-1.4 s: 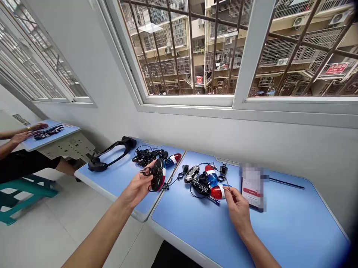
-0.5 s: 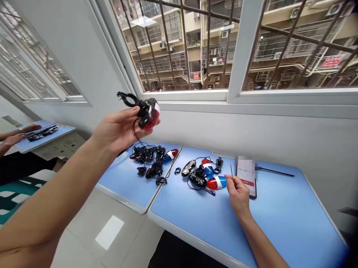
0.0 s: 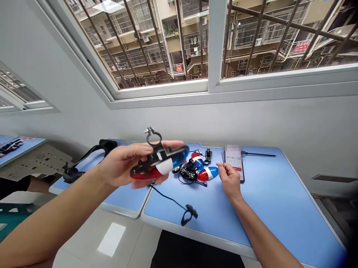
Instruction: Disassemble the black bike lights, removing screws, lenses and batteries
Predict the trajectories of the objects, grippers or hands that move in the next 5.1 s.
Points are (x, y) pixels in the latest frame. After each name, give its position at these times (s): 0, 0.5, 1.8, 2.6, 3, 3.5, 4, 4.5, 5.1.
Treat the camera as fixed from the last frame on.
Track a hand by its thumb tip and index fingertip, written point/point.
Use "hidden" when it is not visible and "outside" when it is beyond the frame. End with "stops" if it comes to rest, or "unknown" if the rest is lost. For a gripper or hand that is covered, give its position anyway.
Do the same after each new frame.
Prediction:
black bike light body with cable: (158, 158) (199, 197) (204, 195) (205, 195) (205, 197) (205, 199) stops
small screwdriver with clear red handle: (224, 164) (222, 166) (237, 199) (228, 194) (225, 194) (229, 209) (229, 206) (231, 200) (225, 198)
left hand: (153, 151)/(181, 145) (199, 200)/(209, 188) (201, 205)/(210, 187) (197, 202)/(209, 188) (197, 203)/(211, 191) unknown
right hand: (218, 164)/(215, 165) (216, 165)/(212, 168) (239, 201)/(234, 200) (230, 193)/(230, 193) (226, 192)/(225, 194) (225, 209)/(226, 205) (224, 203)/(225, 203) (227, 199)/(227, 202) (227, 195)/(221, 188)

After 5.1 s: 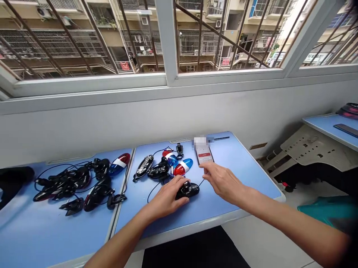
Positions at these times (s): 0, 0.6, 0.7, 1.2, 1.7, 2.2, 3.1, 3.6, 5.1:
small screwdriver with clear red handle: (205, 178) (193, 167) (194, 166) (196, 165) (197, 165) (197, 163) stops
left hand: (187, 199)/(192, 184) (187, 193)/(185, 181) stops
right hand: (205, 175)/(200, 170) (192, 163)/(190, 160) (195, 160)/(192, 156) (198, 163)/(194, 154) (197, 164)/(194, 155) (199, 160)/(196, 150) (197, 161)/(195, 150) (199, 160)/(195, 149) (199, 159)/(196, 148)

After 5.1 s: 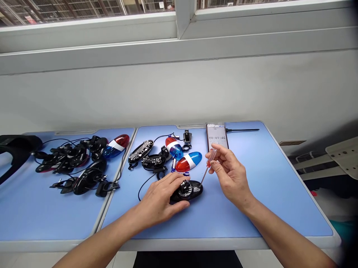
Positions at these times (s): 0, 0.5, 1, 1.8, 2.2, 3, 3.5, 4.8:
black bike light body with cable: (187, 191) (187, 191) (187, 191) (186, 190) (187, 190) (179, 194) (184, 191) (183, 194)
small screwdriver with clear red handle: (209, 165) (208, 166) (208, 168) (208, 168) (208, 168) (198, 185) (214, 167) (206, 175)
left hand: (185, 201)/(190, 181) (186, 201)/(191, 180) (186, 201)/(191, 180) (186, 200)/(189, 179) (185, 199)/(190, 180) (183, 211)/(170, 181) (182, 205)/(188, 173) (169, 207)/(193, 188)
right hand: (213, 161)/(210, 145) (210, 163)/(209, 148) (208, 166)/(207, 152) (210, 162)/(208, 150) (208, 161)/(208, 150) (200, 178)/(196, 166) (216, 161)/(213, 150) (207, 178)/(201, 166)

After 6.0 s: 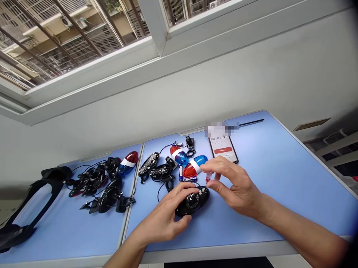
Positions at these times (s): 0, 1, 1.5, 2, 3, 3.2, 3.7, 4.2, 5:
small screwdriver with clear red handle: (209, 178) (210, 174) (202, 186) (205, 181) (206, 178) stops
right hand: (208, 178)/(200, 172) (216, 171)/(206, 159) (206, 185)/(194, 180) (212, 177)/(197, 171) (210, 177)/(195, 166) (211, 176)/(198, 162) (210, 177)/(198, 173) (208, 177)/(199, 169) (206, 177)/(201, 169)

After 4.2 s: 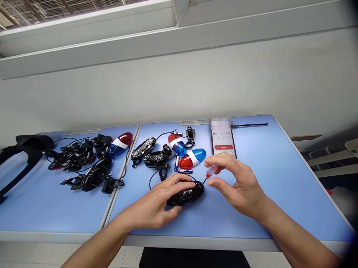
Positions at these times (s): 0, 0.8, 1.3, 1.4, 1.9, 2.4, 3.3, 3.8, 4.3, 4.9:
black bike light body with cable: (186, 194) (186, 193) (186, 193) (186, 193) (186, 193) (186, 194) (186, 194) (186, 195) (184, 188) (181, 184)
small screwdriver with clear red handle: (209, 174) (210, 173) (210, 171) (209, 172) (214, 171) (211, 170) (215, 168) (218, 164) (209, 180) (231, 207)
left hand: (175, 207)/(199, 186) (175, 206)/(198, 186) (175, 207)/(198, 186) (175, 207)/(199, 186) (175, 206)/(198, 187) (175, 207)/(198, 187) (174, 207)/(198, 188) (178, 210)/(196, 187) (187, 207)/(184, 179) (187, 189)/(181, 172)
right hand: (211, 173)/(205, 163) (210, 172)/(207, 163) (215, 166)/(207, 154) (213, 169)/(207, 159) (217, 167)/(210, 154) (213, 169)/(208, 156) (220, 162)/(211, 147) (220, 157)/(214, 143) (195, 180)/(194, 169) (191, 181)/(194, 179)

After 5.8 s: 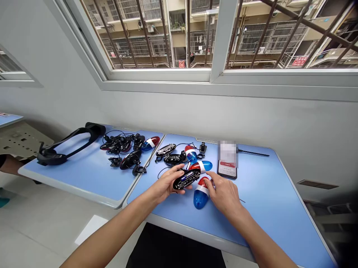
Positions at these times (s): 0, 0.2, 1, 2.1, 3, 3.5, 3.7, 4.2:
black bike light body with cable: (186, 179) (188, 183) (188, 184) (192, 173) (189, 180) (185, 187) (179, 176) (173, 175)
small screwdriver with clear red handle: (241, 199) hidden hidden hidden hidden hidden (224, 184) (191, 194)
left hand: (186, 171)/(185, 165) (187, 174)/(191, 170) (187, 176)/(196, 174) (182, 171)/(182, 177) (183, 187)/(183, 186) (182, 181)/(190, 184) (175, 170)/(185, 174) (168, 165)/(179, 169)
right hand: (207, 178)/(206, 175) (206, 177)/(201, 172) (204, 177)/(201, 178) (200, 178)/(199, 165) (199, 182)/(199, 168) (192, 183)/(189, 169) (227, 175)/(214, 170) (199, 198)/(189, 194)

